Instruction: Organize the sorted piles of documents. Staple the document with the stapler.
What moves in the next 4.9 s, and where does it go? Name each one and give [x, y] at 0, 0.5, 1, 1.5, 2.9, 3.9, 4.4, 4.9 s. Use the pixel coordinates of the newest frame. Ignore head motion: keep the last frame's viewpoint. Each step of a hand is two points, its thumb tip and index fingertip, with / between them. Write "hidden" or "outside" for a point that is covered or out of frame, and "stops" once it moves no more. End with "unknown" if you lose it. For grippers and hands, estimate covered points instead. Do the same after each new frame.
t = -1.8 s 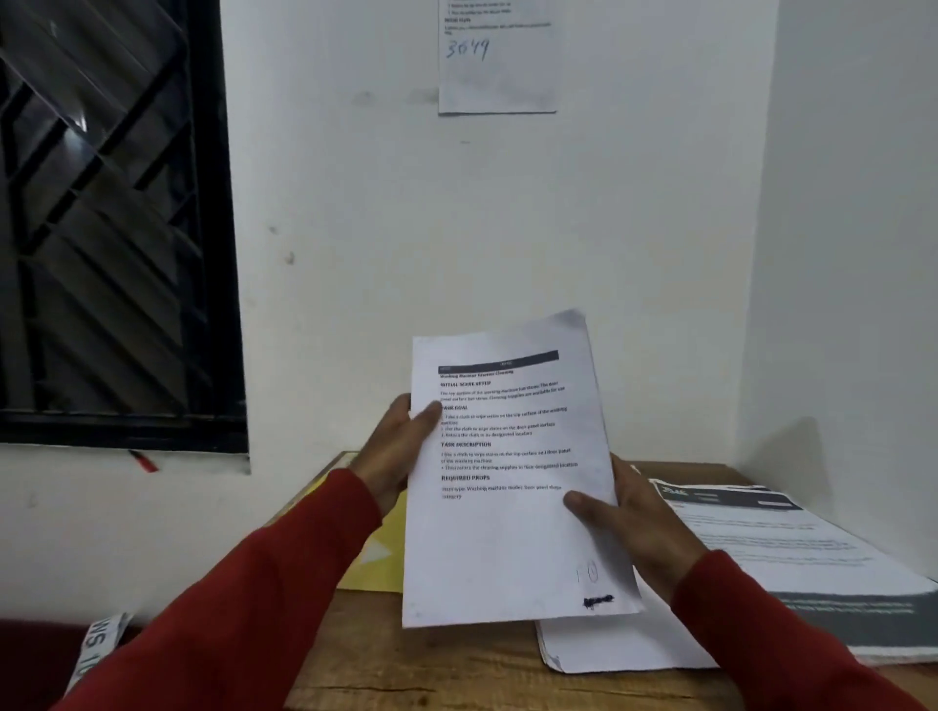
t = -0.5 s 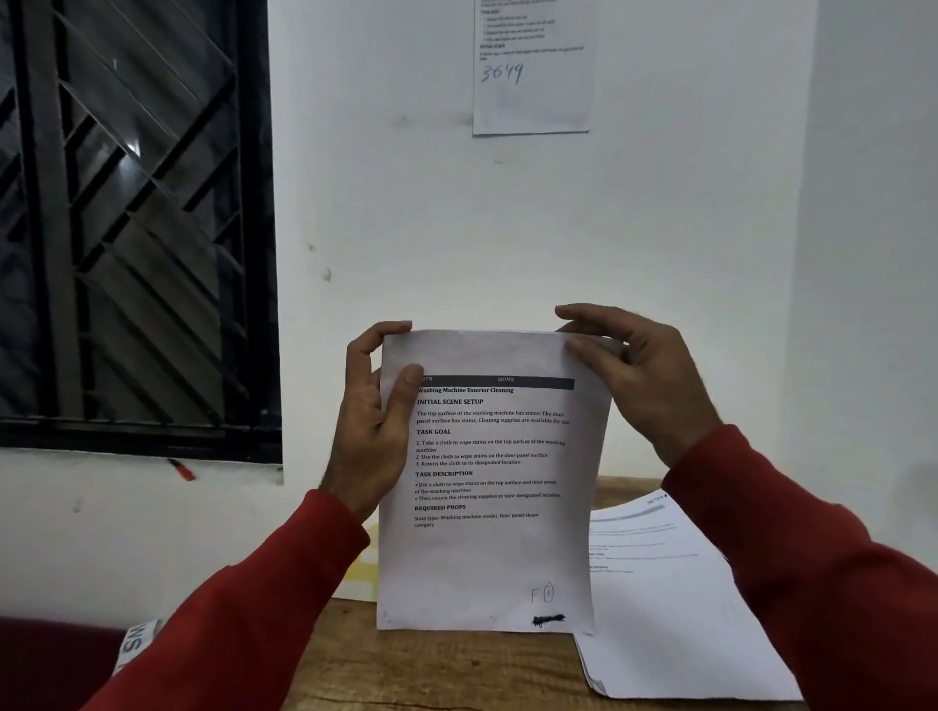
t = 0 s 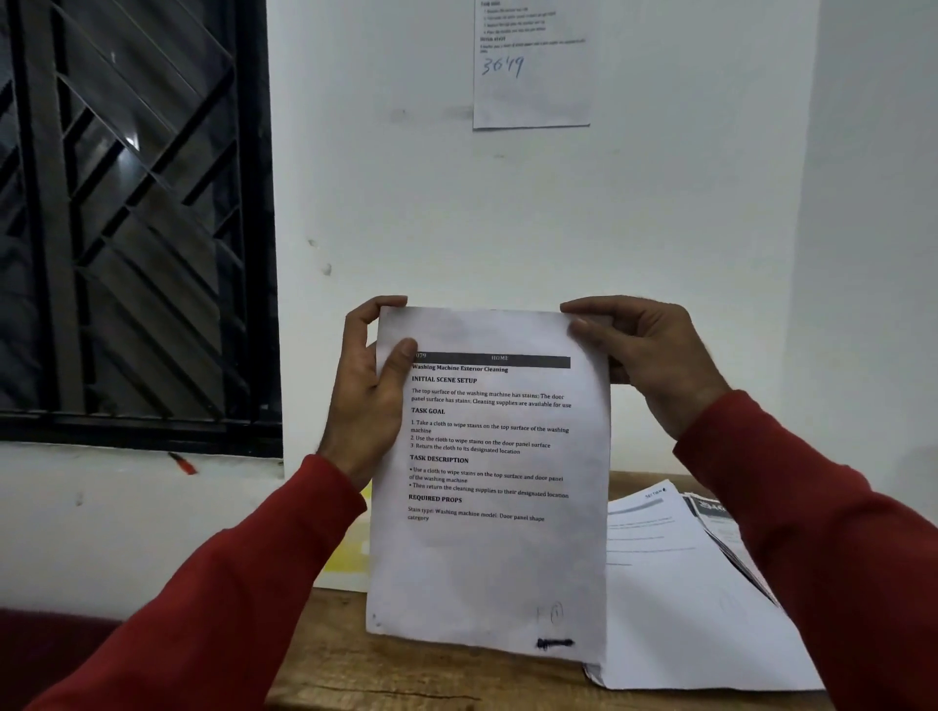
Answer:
white paper stack with black scribble, marked F1: [490, 481] [492, 508] [432, 587] [419, 597] [429, 582] [490, 584] stops
blue and silver stapler: hidden hidden hidden [656, 488] [643, 406] [640, 498] [629, 518] [626, 510]
left hand: [412, 341]/[401, 304] [432, 387]/[445, 391] [397, 504]/[399, 510] [402, 503]/[408, 507] [392, 476]/[399, 476] [466, 493]/[472, 499] stops
right hand: [574, 326]/[566, 312] [570, 360]/[565, 348] [606, 487]/[610, 471] [607, 508]/[612, 501] [679, 388]/[663, 396] [629, 463]/[626, 474] [629, 524]/[630, 519] [626, 517]/[629, 506]

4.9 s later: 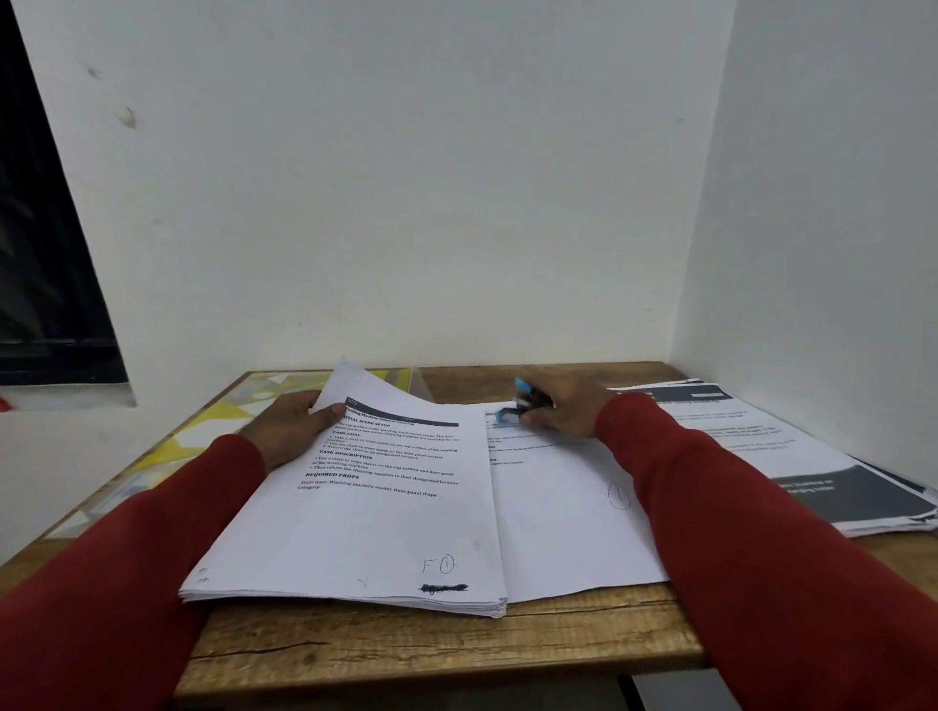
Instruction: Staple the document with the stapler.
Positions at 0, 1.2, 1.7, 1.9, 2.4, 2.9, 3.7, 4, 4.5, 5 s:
white paper stack with black scribble, marked F1: [374, 498] [374, 496] [378, 499] [377, 501] [375, 500] [426, 519] [442, 542] stops
blue and silver stapler: [525, 403] [530, 367] [536, 358] [537, 340] [542, 348] [538, 347] [496, 369] [496, 378] [499, 381] [493, 389]
left hand: [347, 402]/[351, 408] [347, 404]/[353, 411] [347, 403]/[351, 412] [348, 403]/[353, 411] [347, 400]/[354, 407] [409, 390]/[424, 396] [439, 422]/[456, 424] stops
right hand: [524, 410]/[527, 398] [521, 374]/[525, 399] [527, 357]/[520, 357] [524, 354]/[519, 345] [535, 343]/[532, 336] [530, 324]/[518, 335] [489, 384]/[484, 363] [483, 396]/[477, 371] [486, 398]/[484, 372] [481, 404]/[476, 380]

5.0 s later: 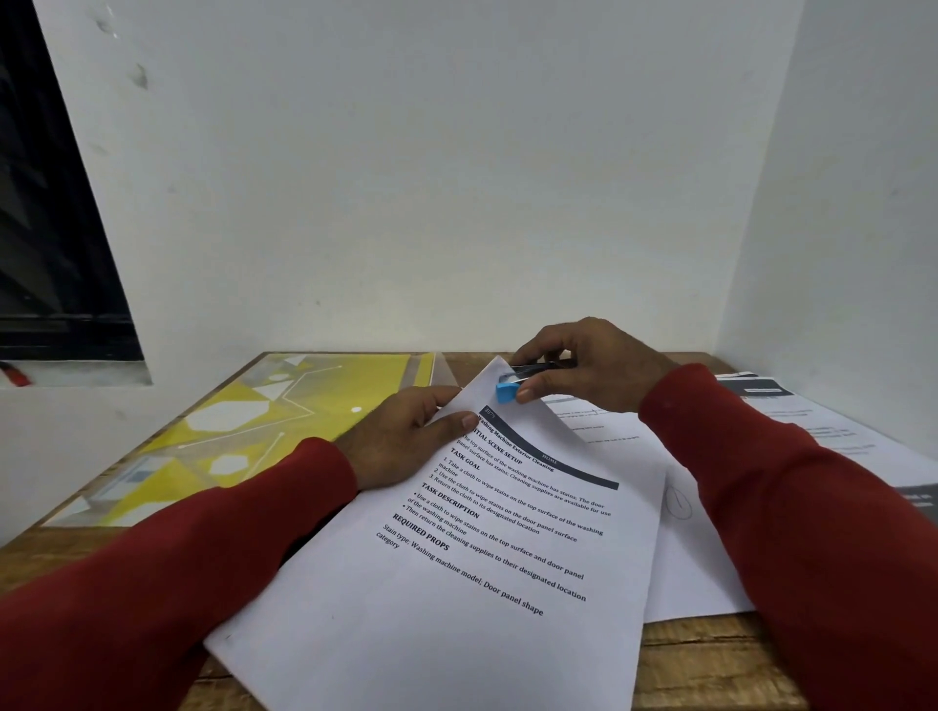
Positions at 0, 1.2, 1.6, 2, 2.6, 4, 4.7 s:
white paper stack with black scribble, marked F1: [472, 550] [465, 553] [463, 540] [308, 519] [296, 520] [250, 553] [250, 553]
white paper stack with grey header and circled 1: [684, 525] [684, 525] [684, 525] [684, 525] [684, 525] [585, 479] [292, 241]
blue and silver stapler: [531, 377] [505, 353] [562, 327] [596, 319] [618, 332] [705, 370] [276, 644]
left hand: [474, 415]/[485, 421] [476, 414]/[482, 423] [455, 395]/[464, 404] [291, 376]/[297, 379] [291, 401]/[278, 363] [508, 402]/[490, 382] [196, 210]/[150, 185]
right hand: [517, 393]/[511, 366] [525, 360]/[519, 349] [558, 319]/[549, 330] [566, 315]/[555, 327] [566, 315]/[555, 338] [622, 378]/[633, 392] [368, 497]/[394, 473]

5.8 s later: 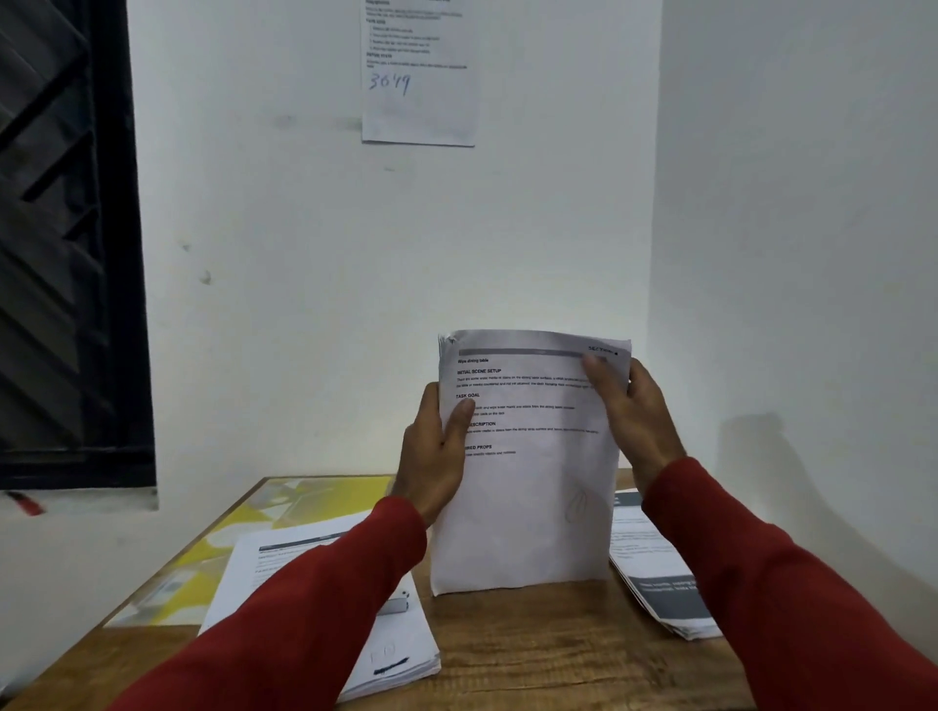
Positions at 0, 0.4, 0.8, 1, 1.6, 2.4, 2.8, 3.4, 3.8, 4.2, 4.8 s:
white paper stack with grey header and circled 1: [528, 462] [537, 462] [531, 462] [529, 460] [531, 475] [552, 497] [543, 568] [511, 617] [508, 598] [526, 592] [512, 597]
blue and silver stapler: [396, 603] [396, 603] [396, 603] [396, 603] [396, 603] [396, 603] [396, 603] [396, 603] [314, 526] [415, 430] [431, 461]
left hand: [474, 398]/[471, 395] [482, 363]/[473, 352] [469, 338]/[483, 327] [462, 336]/[476, 326] [461, 336]/[469, 328] [456, 361]/[470, 367] [452, 470]/[462, 479] [439, 518]/[443, 533] [437, 512]/[446, 522] [444, 512]/[454, 517] [445, 514]/[455, 522]
right hand: [593, 350]/[586, 361] [609, 321]/[605, 355] [611, 318]/[608, 354] [592, 332]/[595, 343] [596, 349]/[595, 329] [588, 356]/[590, 341] [558, 448]/[558, 437] [387, 573]/[405, 566] [386, 586]/[391, 568] [467, 428]/[463, 416] [466, 454]/[458, 445]

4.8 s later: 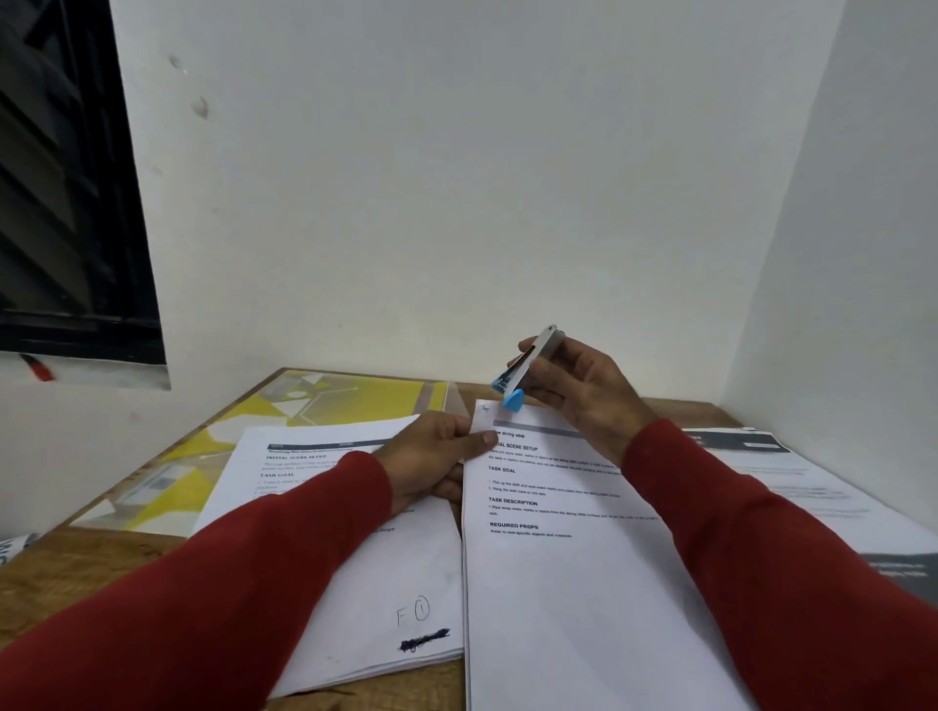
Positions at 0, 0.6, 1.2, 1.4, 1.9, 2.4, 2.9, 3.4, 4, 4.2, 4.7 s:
white paper stack with grey header and circled 1: [586, 557] [589, 555] [585, 559] [588, 561] [585, 562] [588, 565] [586, 563] [520, 516] [308, 543] [312, 546] [304, 546]
blue and silver stapler: [528, 367] [523, 383] [517, 390] [517, 390] [517, 388] [515, 387] [566, 353] [609, 355] [540, 467] [536, 468] [548, 472]
left hand: [496, 438]/[507, 447] [497, 439]/[505, 450] [501, 437]/[507, 450] [500, 436]/[504, 447] [515, 431]/[515, 424] [512, 427]/[500, 448] [498, 449]/[503, 439] [426, 373]/[426, 366] [262, 425]/[263, 418] [253, 432]/[239, 415] [264, 478]/[225, 456]
right hand: [531, 365]/[519, 352] [524, 384]/[514, 361] [516, 386]/[510, 375] [516, 388]/[509, 378] [514, 388]/[508, 378] [510, 385]/[506, 376] [566, 355]/[580, 334] [601, 359]/[619, 359] [536, 473]/[554, 466] [509, 463]/[522, 455] [393, 512]/[416, 478]

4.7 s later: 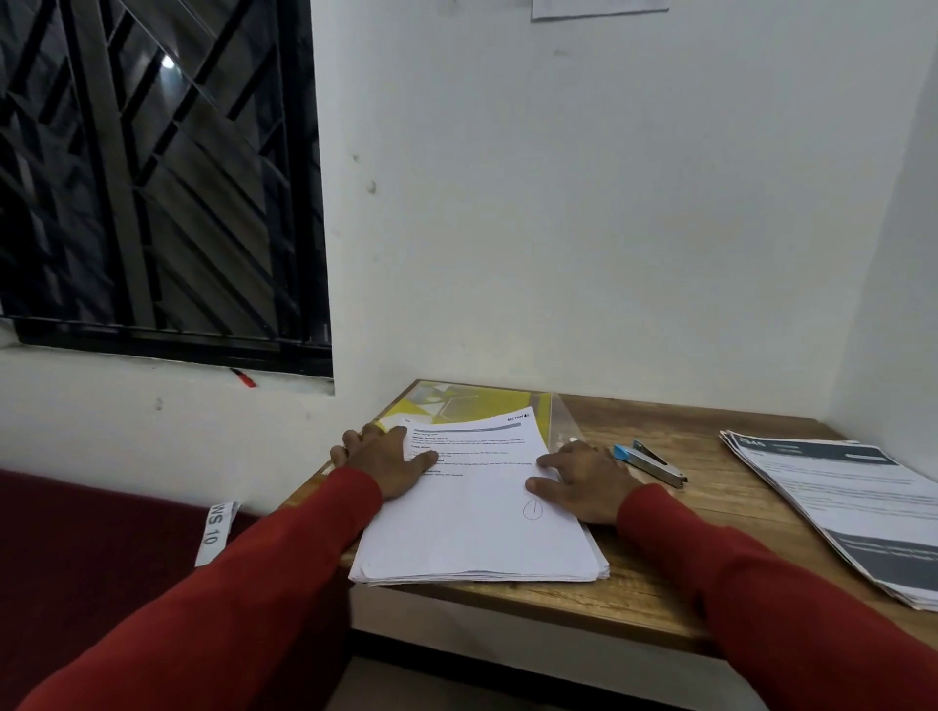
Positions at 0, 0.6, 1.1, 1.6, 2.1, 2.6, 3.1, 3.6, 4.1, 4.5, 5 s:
white paper stack with grey header and circled 1: [472, 495] [490, 499] [525, 352] [520, 394] [439, 480] stops
paper stack with dark header and footer bands: [857, 510] [857, 510] [857, 510] [857, 510] [857, 510] [857, 510] [857, 510] [914, 511] [936, 520] [835, 428] [739, 365]
left hand: [434, 452]/[402, 438] [434, 423]/[422, 417] [448, 282]/[435, 243] [447, 347]/[441, 324] [387, 442]/[382, 434] [497, 411]/[489, 375] [664, 444]/[652, 428] [793, 457]/[796, 471] [821, 470]/[821, 473] [700, 384]/[695, 372] [609, 360]/[592, 347]
right hand: [527, 481]/[539, 462] [539, 477]/[554, 438] [581, 359]/[592, 333] [578, 399]/[586, 362] [527, 477]/[540, 445] [699, 387]/[691, 386] [830, 425]/[825, 420] [819, 472]/[887, 455] [803, 463]/[863, 465] [813, 412]/[836, 401] [751, 362]/[770, 332]

